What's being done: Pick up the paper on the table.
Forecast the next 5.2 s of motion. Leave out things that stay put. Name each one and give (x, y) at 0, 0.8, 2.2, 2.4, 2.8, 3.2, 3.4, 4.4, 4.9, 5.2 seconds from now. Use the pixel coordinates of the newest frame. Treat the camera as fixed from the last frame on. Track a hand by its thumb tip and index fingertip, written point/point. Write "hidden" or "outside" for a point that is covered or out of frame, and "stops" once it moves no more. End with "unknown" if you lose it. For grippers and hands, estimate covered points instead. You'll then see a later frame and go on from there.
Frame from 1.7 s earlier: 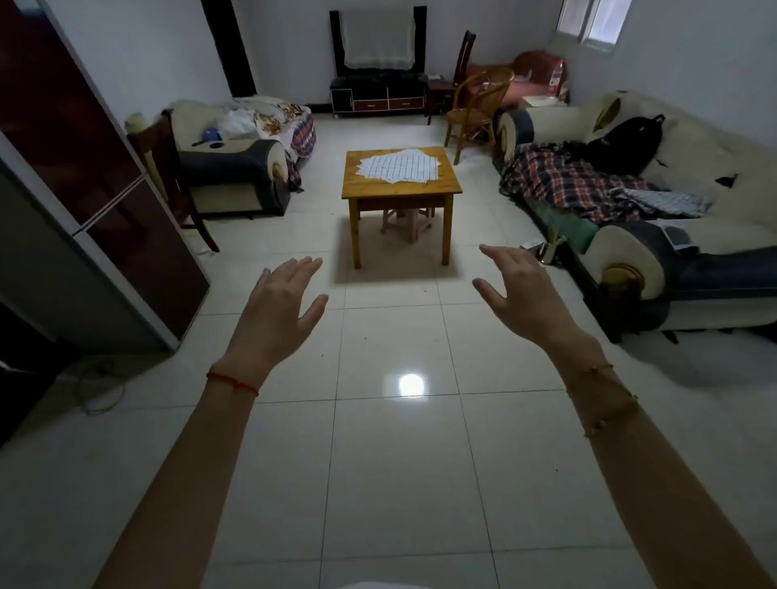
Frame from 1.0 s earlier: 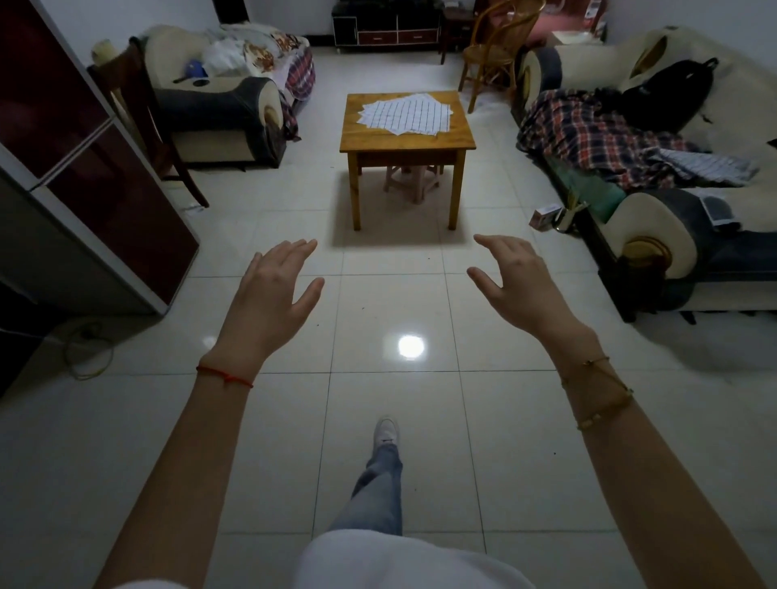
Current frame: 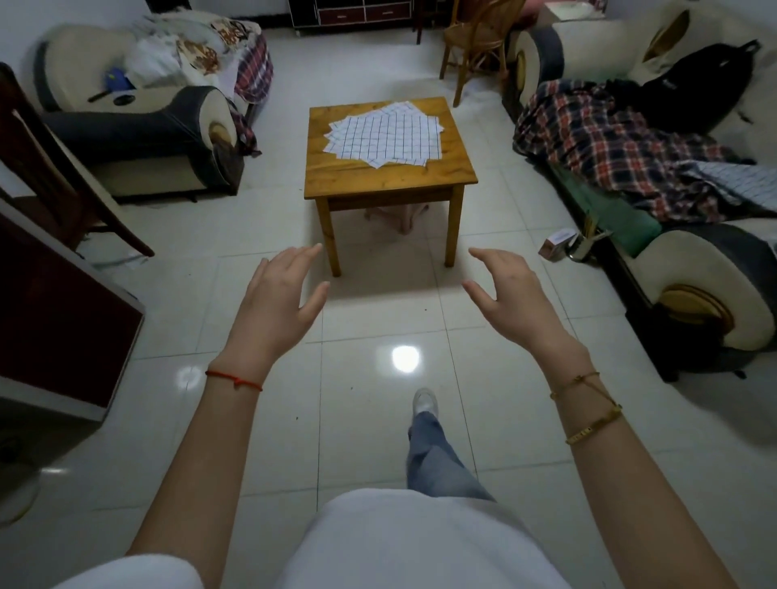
white grid-patterned paper sheet: (387, 137) (387, 137) (387, 137) (387, 137) (387, 137) (387, 137) (387, 137) (387, 113) (395, 96) (407, 75)
left hand: (325, 283)/(318, 244) (357, 116)/(348, 94) (345, 56)/(342, 46) (341, 71)/(340, 61) (333, 104)/(336, 95) (334, 139)/(340, 135) (334, 148)/(339, 145) (354, 86)/(355, 89) (379, 42)/(377, 45) (377, 29)/(372, 29)
right hand: (466, 280)/(472, 248) (445, 110)/(447, 93) (393, 60)/(395, 56) (385, 69)/(386, 67) (360, 104)/(362, 102) (346, 143)/(347, 140) (344, 155)/(346, 150) (353, 85)/(360, 82) (387, 43)/(388, 44) (406, 2)/(406, 7)

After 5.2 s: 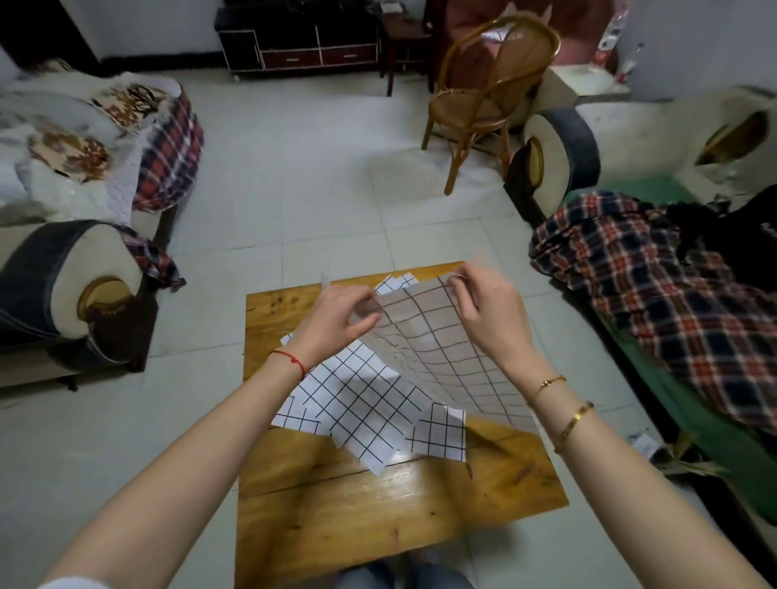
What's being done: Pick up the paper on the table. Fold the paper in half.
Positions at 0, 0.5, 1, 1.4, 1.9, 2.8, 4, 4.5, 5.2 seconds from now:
white grid-patterned paper sheet: (435, 344) (417, 315) (389, 300) (396, 308) (406, 343) (380, 380) (375, 379) (381, 359) (387, 396)
left hand: (379, 315)/(369, 314) (314, 270)/(310, 264) (282, 240)/(284, 227) (288, 291)/(296, 276) (295, 336)/(301, 310) (293, 276)/(302, 270) (303, 360)/(312, 356) (288, 308)/(297, 300) (311, 413)/(322, 413)
right hand: (455, 280)/(454, 286) (527, 215)/(525, 219) (551, 203)/(549, 207) (562, 235)/(556, 232) (591, 256)/(581, 248) (462, 257)/(463, 257) (444, 325)/(442, 327) (460, 291)/(456, 291) (464, 381)/(458, 379)

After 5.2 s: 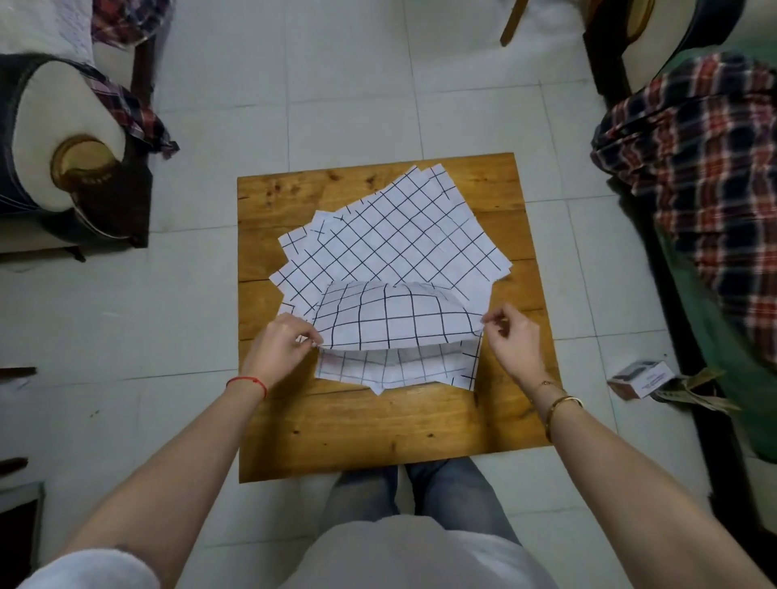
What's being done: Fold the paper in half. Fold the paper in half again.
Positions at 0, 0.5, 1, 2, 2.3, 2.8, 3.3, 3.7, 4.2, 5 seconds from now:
left hand: (308, 341)/(320, 343) (315, 371)/(333, 371) (321, 294)/(320, 293) (325, 284)/(320, 285) (320, 286)/(312, 286) (321, 274)/(319, 275) (333, 289)/(333, 271) (334, 303)/(330, 275) (337, 305)/(330, 274) (330, 308)/(329, 275)
right hand: (492, 325)/(485, 321) (468, 346)/(467, 346) (451, 284)/(453, 284) (455, 273)/(454, 274) (465, 263)/(463, 265) (452, 257)/(451, 258) (380, 281)/(375, 263) (353, 298)/(348, 276) (391, 289)/(395, 267) (435, 284)/(450, 256)

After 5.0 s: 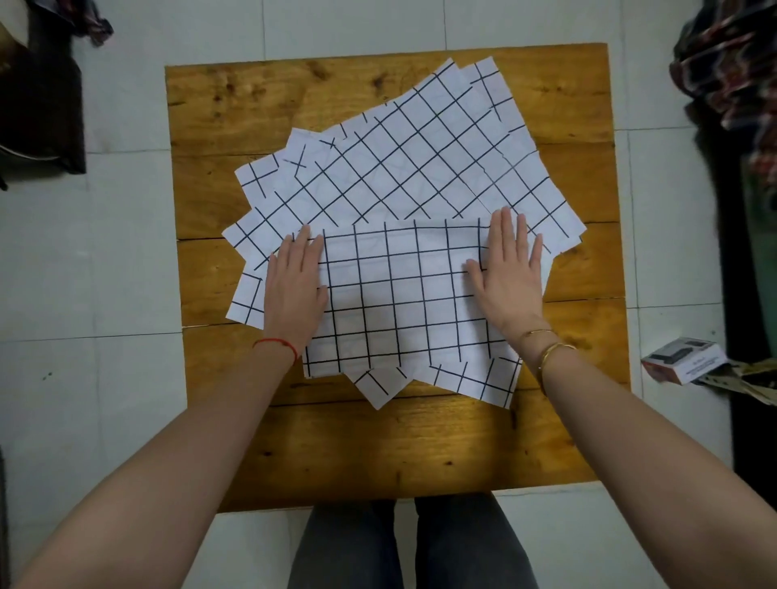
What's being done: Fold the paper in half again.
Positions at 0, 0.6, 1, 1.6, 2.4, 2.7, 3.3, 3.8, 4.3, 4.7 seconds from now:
white grid-patterned paper sheet: (410, 295) (405, 295) (405, 294) (388, 298) (434, 289) (432, 291) stops
left hand: (318, 286)/(316, 238) (312, 297)/(293, 300) (308, 299)/(286, 302) (308, 295)/(280, 314) (442, 297)/(429, 261) (385, 301)/(385, 269) (378, 276)/(379, 225) (379, 282)/(381, 228) (369, 291)/(375, 248) (360, 362)/(378, 322)
right hand: (474, 259)/(501, 217) (415, 303)/(415, 258) (412, 304)/(414, 257) (400, 317)/(398, 269) (491, 261)/(487, 296) (478, 281)/(485, 292) (402, 261)/(397, 223) (469, 255)/(479, 221) (419, 269)/(413, 236) (420, 272)/(413, 236)

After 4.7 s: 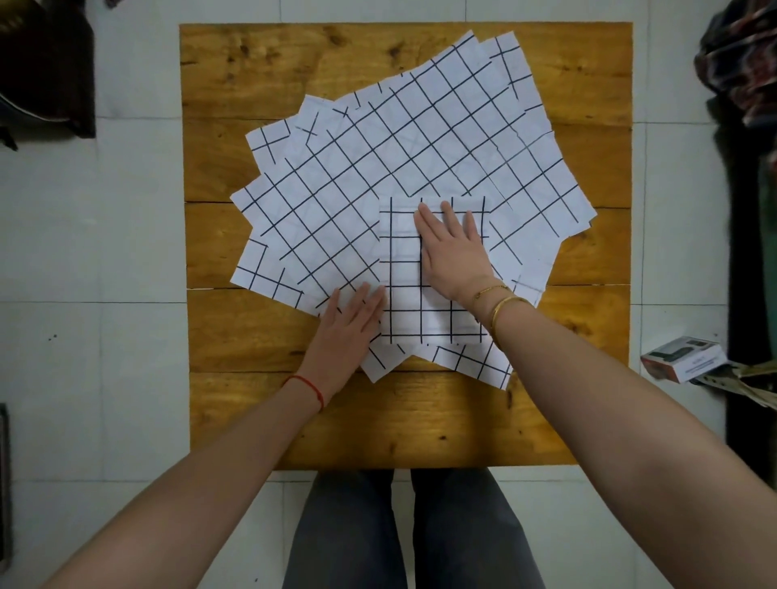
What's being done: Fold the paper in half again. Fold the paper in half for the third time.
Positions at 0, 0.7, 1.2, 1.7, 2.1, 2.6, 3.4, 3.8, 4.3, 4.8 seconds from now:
white grid-patterned paper sheet: (433, 271) (433, 271) (433, 269) (436, 253) (437, 252) (435, 238) (423, 276) (424, 271) stops
left hand: (361, 334)/(381, 294) (372, 311)/(378, 294) (383, 270)/(374, 267) (382, 256)/(380, 258) (380, 245)/(370, 238) (369, 237)/(368, 232) (376, 259)/(357, 247) (375, 277)/(372, 247) (360, 286)/(376, 245) (367, 288)/(373, 248)
right hand: (426, 246)/(421, 210) (483, 224)/(482, 212) (487, 262)/(489, 264) (487, 253)/(493, 256) (502, 226)/(500, 236) (494, 228)/(504, 226) (463, 248)/(477, 249) (472, 246)/(478, 246) (480, 251)/(479, 234) (428, 252)/(425, 226)

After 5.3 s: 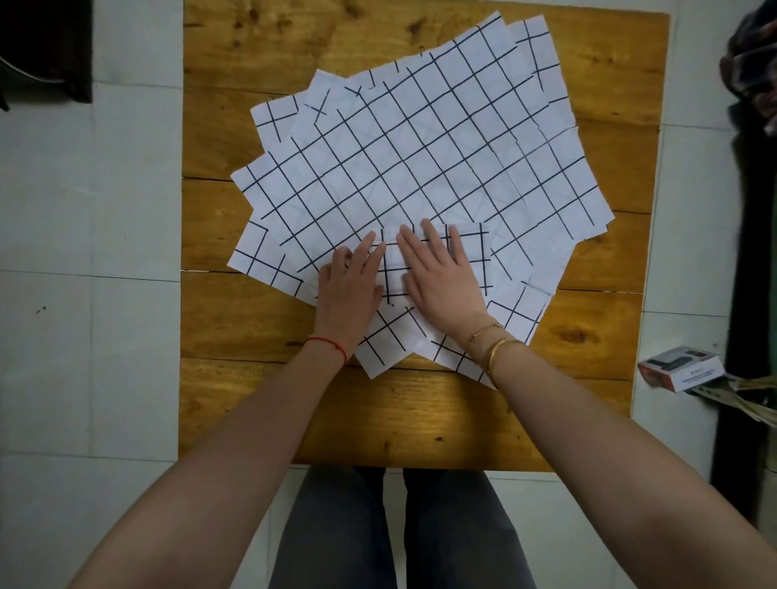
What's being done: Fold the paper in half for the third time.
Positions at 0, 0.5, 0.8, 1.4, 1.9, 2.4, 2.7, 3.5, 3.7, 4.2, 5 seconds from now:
white grid-patterned paper sheet: (435, 265) (436, 264) (435, 263) (431, 266) (431, 268) (430, 270) (429, 268) (384, 273) (358, 281) (254, 347) (220, 409)
left hand: (377, 287)/(378, 246) (379, 287)/(377, 244) (373, 307)/(372, 266) (374, 340)/(378, 300) (372, 341)/(383, 297) (383, 296)/(363, 294) (381, 290)/(369, 291) (355, 272)/(347, 276) (329, 293)/(311, 282) (210, 351)/(212, 335) (182, 416)/(181, 399)
right hand: (409, 275)/(407, 238) (459, 257)/(470, 220) (399, 268)/(394, 232) (410, 312)/(401, 273) (474, 335)/(475, 297) (466, 226)/(465, 222) (446, 222)/(444, 219) (422, 256)/(423, 248) (391, 271)/(394, 267) (295, 352)/(299, 353) (260, 414)/(269, 411)

